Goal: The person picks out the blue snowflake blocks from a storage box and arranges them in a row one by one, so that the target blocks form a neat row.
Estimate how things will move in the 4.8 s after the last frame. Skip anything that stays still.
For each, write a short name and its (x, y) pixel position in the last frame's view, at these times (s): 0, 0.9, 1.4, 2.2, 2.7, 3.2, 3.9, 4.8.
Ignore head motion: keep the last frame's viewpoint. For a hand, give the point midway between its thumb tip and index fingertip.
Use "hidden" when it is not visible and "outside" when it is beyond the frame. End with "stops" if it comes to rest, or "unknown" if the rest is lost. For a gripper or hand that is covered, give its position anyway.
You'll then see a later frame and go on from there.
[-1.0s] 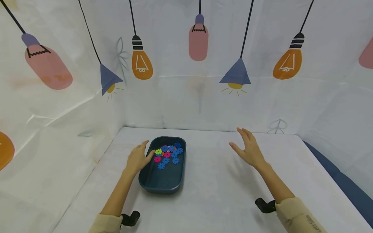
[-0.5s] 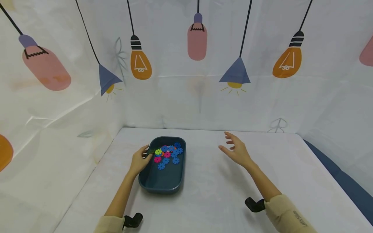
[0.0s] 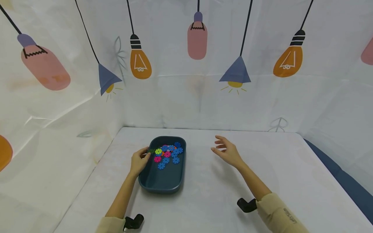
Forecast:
blue snowflake block: (161, 166) (161, 166) (161, 166) (161, 166) (161, 166) (161, 166) (163, 166) (149, 183)
right hand: (215, 144) (190, 150) (174, 150) (159, 156) (157, 161) (162, 161) (161, 164) (149, 183)

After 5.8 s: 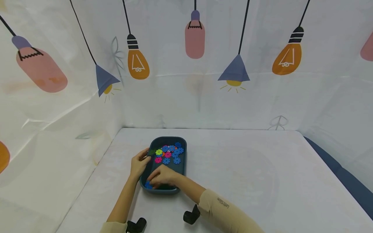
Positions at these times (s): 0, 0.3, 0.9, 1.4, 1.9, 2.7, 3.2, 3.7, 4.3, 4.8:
blue snowflake block: (149, 185) (154, 175) (181, 154) (198, 153) (198, 155) (196, 159) stops
right hand: (148, 185) (154, 174) (184, 153) (201, 154) (203, 157) (201, 155) (188, 148) (177, 147) (163, 152) (158, 157)

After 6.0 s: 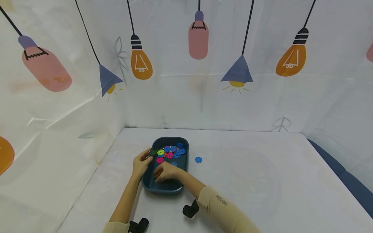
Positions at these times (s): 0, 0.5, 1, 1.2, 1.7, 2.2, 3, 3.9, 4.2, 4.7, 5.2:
blue snowflake block: (174, 164) (174, 164) (174, 164) (174, 164) (174, 164) (174, 164) hidden hidden (167, 173) (155, 181) hidden
right hand: (154, 181) (149, 189) (155, 172) (161, 170) (155, 184) (150, 191) (163, 165) (154, 178) (161, 167) (155, 180) (149, 191)

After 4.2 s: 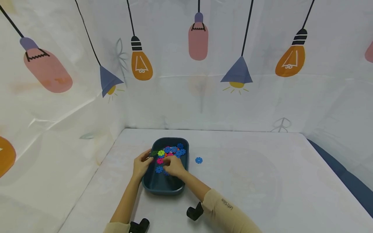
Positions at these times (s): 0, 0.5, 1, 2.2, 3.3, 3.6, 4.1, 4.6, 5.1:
blue snowflake block: (167, 173) (156, 181) hidden (188, 157) (207, 162) stops
right hand: (162, 167) (155, 180) (149, 191) (192, 156) (211, 162) (211, 162) (212, 157) (190, 152) (166, 160)

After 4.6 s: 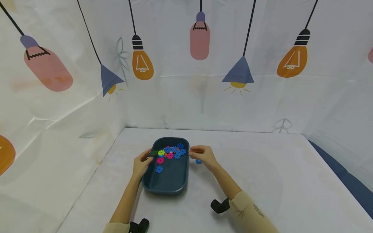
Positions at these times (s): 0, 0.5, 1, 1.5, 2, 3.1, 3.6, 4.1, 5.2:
blue snowflake block: (159, 169) (159, 169) (159, 169) (157, 170) (155, 171) hidden (159, 167) (182, 156) (215, 162)
right hand: (191, 152) (166, 160) (156, 171) (151, 176) (154, 175) (148, 186) (160, 166) (186, 156) (220, 162)

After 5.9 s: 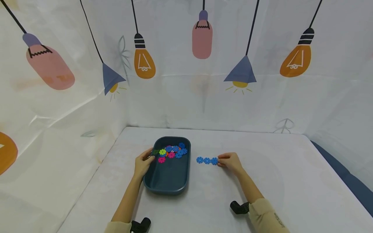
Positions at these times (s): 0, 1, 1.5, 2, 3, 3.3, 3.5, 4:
pink snowflake block: (161, 160) (161, 160) (161, 160) (161, 160) (161, 160) (161, 160) (160, 161) (159, 168)
right hand: (220, 161) (192, 146) (171, 146) (169, 149) (166, 157) (164, 155) (160, 158) (153, 160)

